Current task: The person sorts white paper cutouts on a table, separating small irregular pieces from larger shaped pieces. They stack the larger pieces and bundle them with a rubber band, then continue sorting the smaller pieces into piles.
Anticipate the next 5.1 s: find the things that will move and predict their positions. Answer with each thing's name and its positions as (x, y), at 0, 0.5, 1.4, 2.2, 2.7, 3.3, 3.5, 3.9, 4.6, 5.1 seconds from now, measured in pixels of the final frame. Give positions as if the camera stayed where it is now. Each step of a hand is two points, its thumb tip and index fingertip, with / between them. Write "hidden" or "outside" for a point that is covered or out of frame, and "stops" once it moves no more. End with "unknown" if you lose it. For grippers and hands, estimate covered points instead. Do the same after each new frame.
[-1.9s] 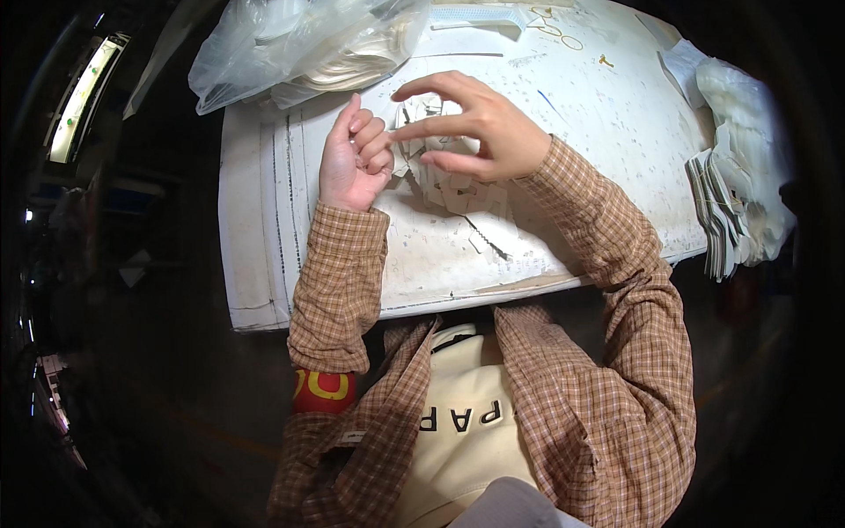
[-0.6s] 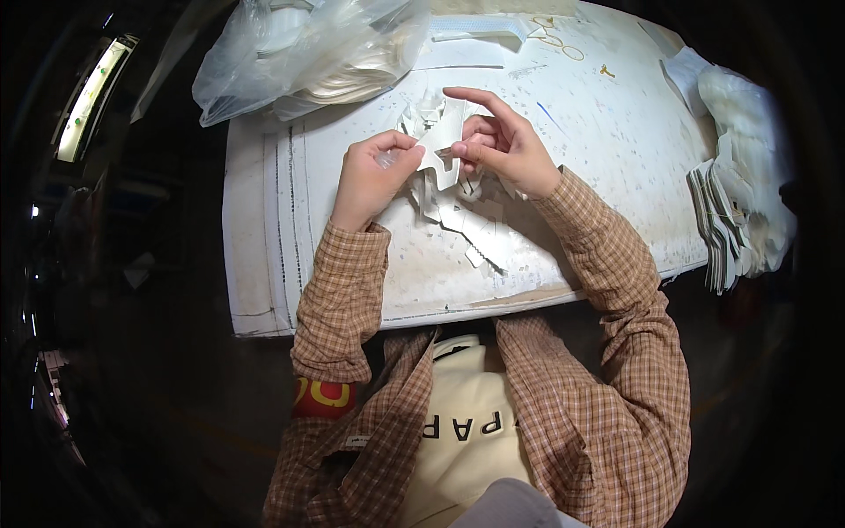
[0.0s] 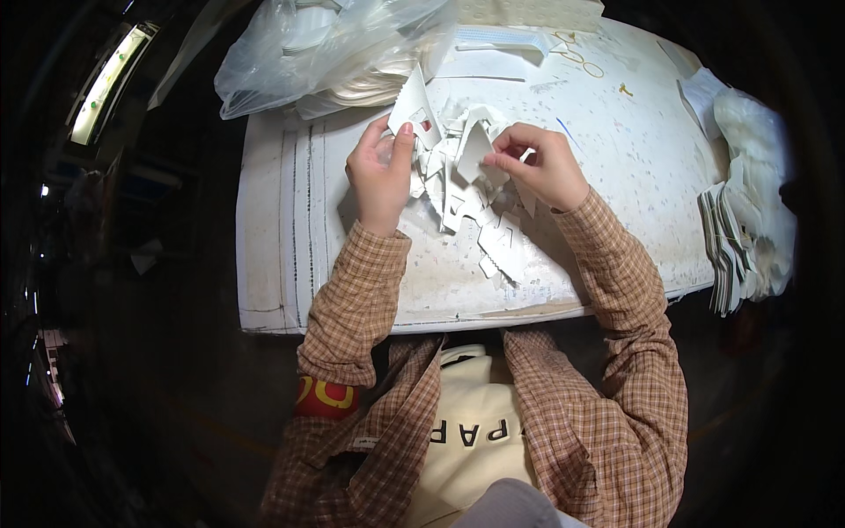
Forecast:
white paper cutout: (415, 110) (464, 143) hidden hidden hidden hidden hidden hidden hidden hidden
white paper cutout: (473, 152) (478, 136) (355, 161) stops
white paper cutout: hidden hidden hidden (452, 213) (537, 136) (519, 128) (482, 132) (478, 141) (318, 182) (317, 190)
white paper cutout: (500, 252) (500, 252) (500, 252) (500, 252) (503, 270) (455, 138) (463, 136) (472, 149) hidden hidden
left hand: (411, 126)/(405, 119) (451, 159)/(461, 140) (353, 157)/(329, 154) (437, 130)/(455, 138) (513, 250)/(489, 230) (466, 155)/(485, 153) (462, 151)/(492, 152) (478, 165)/(495, 158) (309, 173)/(296, 175) (448, 108)/(484, 134)
right hand: (488, 165)/(498, 161) (486, 150)/(488, 101) (517, 158)/(516, 154) (494, 245)/(486, 239) (547, 127)/(548, 122) (544, 112)/(535, 100) (511, 137)/(510, 128) (506, 142)/(508, 134) (525, 282)/(515, 259) (484, 162)/(491, 152)

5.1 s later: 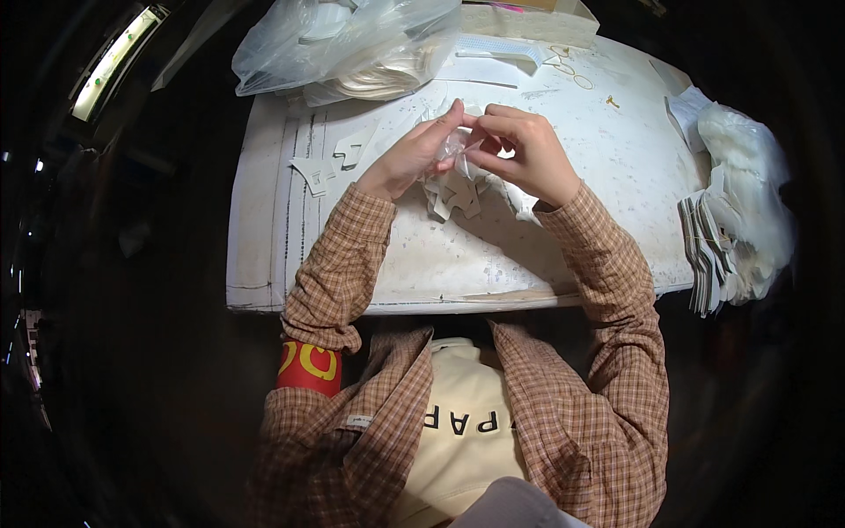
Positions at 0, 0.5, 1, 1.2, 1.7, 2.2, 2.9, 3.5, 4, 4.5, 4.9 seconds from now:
white paper cutout: hidden hidden hidden hidden (469, 140) (495, 94) (459, 131) (351, 143) stops
white paper cutout: hidden hidden hidden (463, 238) (463, 238) (463, 238) (463, 238) (463, 238) (463, 238) (462, 240) (488, 132)
left hand: (445, 101)/(476, 129) (402, 109)/(416, 129) (439, 164)/(429, 159) (455, 177)/(448, 165) (458, 211)/(446, 185) (466, 183)/(453, 179) (444, 140)/(446, 137) (343, 127)/(337, 129) (348, 130)/(333, 129) (455, 255)/(445, 224) (407, 118)/(409, 138)
right hand: (474, 152)/(481, 144) (491, 124)/(495, 114) (472, 175)/(473, 155) (477, 178)/(476, 156) (488, 150)/(489, 139) (509, 106)/(512, 107) (475, 142)/(465, 112) (481, 133)/(473, 123) (482, 161)/(483, 159) (471, 248)/(483, 232) (503, 130)/(523, 143)

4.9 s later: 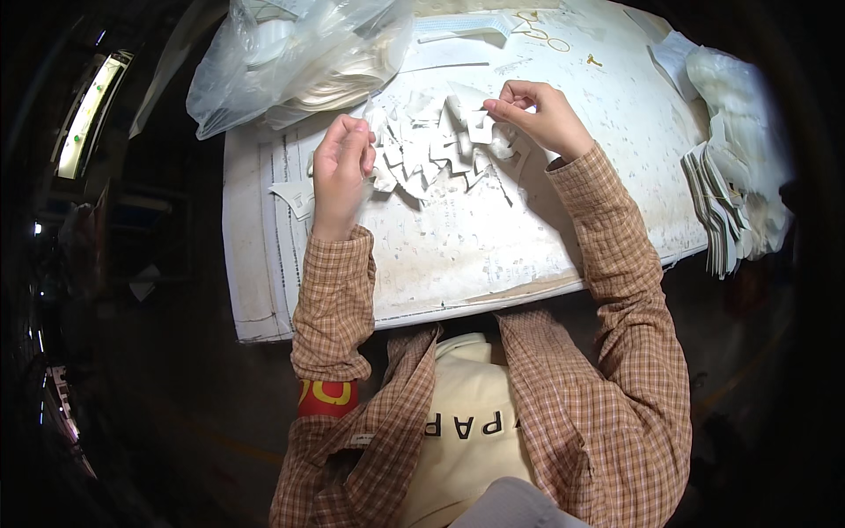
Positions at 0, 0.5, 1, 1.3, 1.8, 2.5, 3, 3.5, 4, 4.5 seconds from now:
white paper cutout: (462, 121) (455, 101) (445, 102) (431, 127) (430, 135) (270, 158) (296, 199) stops
white paper cutout: hidden (464, 161) (401, 124) (402, 121) (416, 136) hidden hidden hidden hidden hidden
white paper cutout: hidden hidden hidden hidden hidden hidden hidden hidden (499, 159) (475, 103)
left hand: (371, 126)/(377, 147) (383, 128)/(384, 130) (406, 135)/(417, 144) (419, 144)/(434, 146) (422, 147)/(438, 147) (274, 167)/(269, 165) (274, 191)/(268, 193) (465, 138)/(446, 127) (476, 168)/(473, 160) (446, 122)/(445, 135)
right hand: (479, 115)/(503, 124) (474, 111)/(497, 114) (470, 105)/(476, 117) (454, 126)/(467, 134) (454, 130)/(468, 134) (474, 108)/(477, 107) (475, 110)/(478, 108) (517, 173)/(495, 136) (501, 140)/(506, 138) (487, 109)/(497, 111)

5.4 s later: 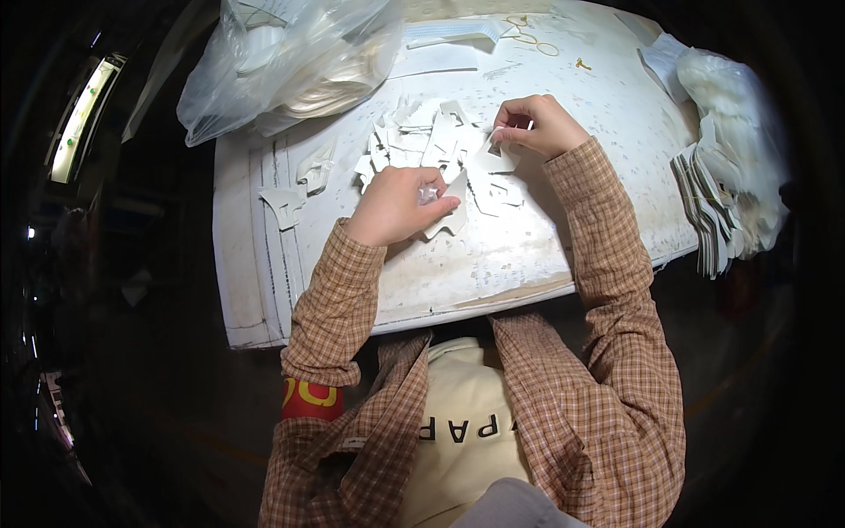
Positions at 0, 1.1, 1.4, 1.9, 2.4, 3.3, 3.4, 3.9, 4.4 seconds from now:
white paper cutout: (449, 207) (449, 228) stops
white paper cutout: (494, 156) (447, 102) (414, 119) (402, 127) (413, 130) (414, 140) (413, 140) (409, 144) hidden
white paper cutout: hidden hidden hidden (493, 142) (454, 113) (447, 130) (446, 131) (442, 133) hidden
white paper cutout: (492, 194) (492, 194) (492, 194) (492, 194) (492, 194) (492, 194) (492, 194) (494, 210) (448, 156)
left hand: (457, 201)/(432, 193) (422, 149)/(419, 144) (410, 139)/(420, 149) (408, 140)/(413, 130) (403, 139)/(412, 135) (419, 146)/(417, 138) (417, 144)/(414, 136) (417, 146)/(411, 140) (410, 138)/(440, 148)
right hand: (497, 141)/(501, 134) (476, 114)/(476, 110) (465, 147)/(461, 135) (498, 131)/(497, 127) (482, 117)/(469, 92) (464, 120)/(462, 128) (467, 120)/(465, 125) (488, 173)/(492, 167) (487, 112)/(486, 109)

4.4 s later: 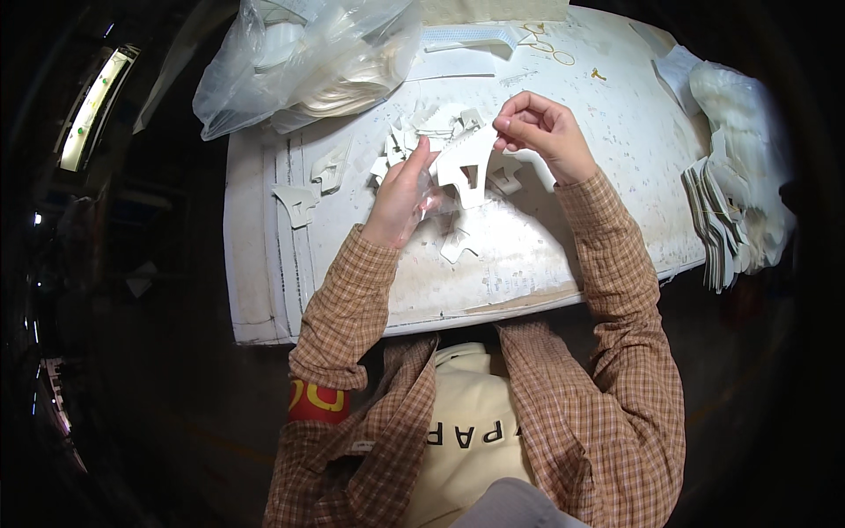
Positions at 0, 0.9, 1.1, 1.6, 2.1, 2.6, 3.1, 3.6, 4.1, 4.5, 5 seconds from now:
white paper cutout: (459, 242) (459, 242) (459, 242) (459, 242) (459, 242) (457, 245) (466, 182) (420, 150) (425, 159) hidden hidden
white paper cutout: (466, 162) (323, 162) (329, 174) stops
white paper cutout: hidden hidden hidden hidden hidden (472, 144) (465, 134) (460, 148) (435, 151) (287, 171) (296, 195)
left hand: (426, 142)/(455, 153) (314, 151)/(312, 148) (312, 156)/(303, 152) (295, 135)/(289, 141) (348, 126)/(339, 135) (472, 232)/(440, 201) (446, 170)/(451, 176) (401, 139)/(436, 152) (426, 156)/(429, 150) (280, 170)/(288, 173) (279, 224)/(279, 215)
right hand: (504, 119)/(503, 116) (485, 140)/(479, 133) (487, 138)/(483, 133) (489, 138)/(484, 132) (488, 138)/(484, 132) (475, 151)/(489, 139) (479, 125)/(483, 121) (465, 124)/(456, 109) (477, 114)/(471, 106) (544, 73)/(539, 67) (579, 89)/(573, 82)

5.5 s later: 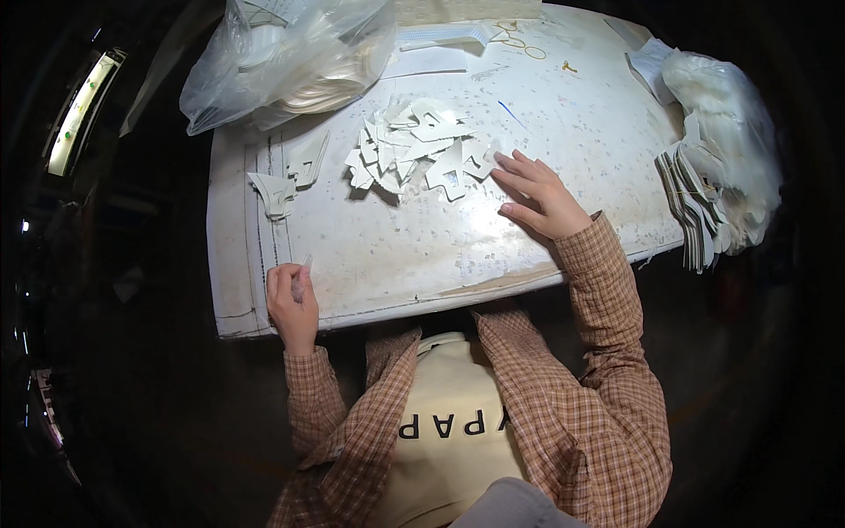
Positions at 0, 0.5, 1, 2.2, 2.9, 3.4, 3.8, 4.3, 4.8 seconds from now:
white paper cutout: (433, 121) (433, 121) (433, 121) (393, 125) (399, 121) (408, 134) hidden hidden hidden
white paper cutout: hidden hidden hidden (471, 172) (492, 112) (419, 128) (414, 128) (277, 183) (276, 191)
left hand: (306, 270)/(299, 269) (419, 104)/(429, 119) (339, 97)/(336, 109) (373, 106)/(382, 122) (365, 103)/(377, 120) (381, 115)/(397, 122) (397, 119)/(394, 125) (266, 176)/(256, 177) (268, 194)/(248, 203)
right hand: (504, 208)/(496, 173) (415, 153)/(411, 151) (467, 128)/(483, 125) (476, 157)/(485, 150) (494, 86)/(494, 85) (433, 113)/(426, 106) (431, 119)/(424, 110) (442, 110)/(433, 102) (452, 102)/(444, 97)

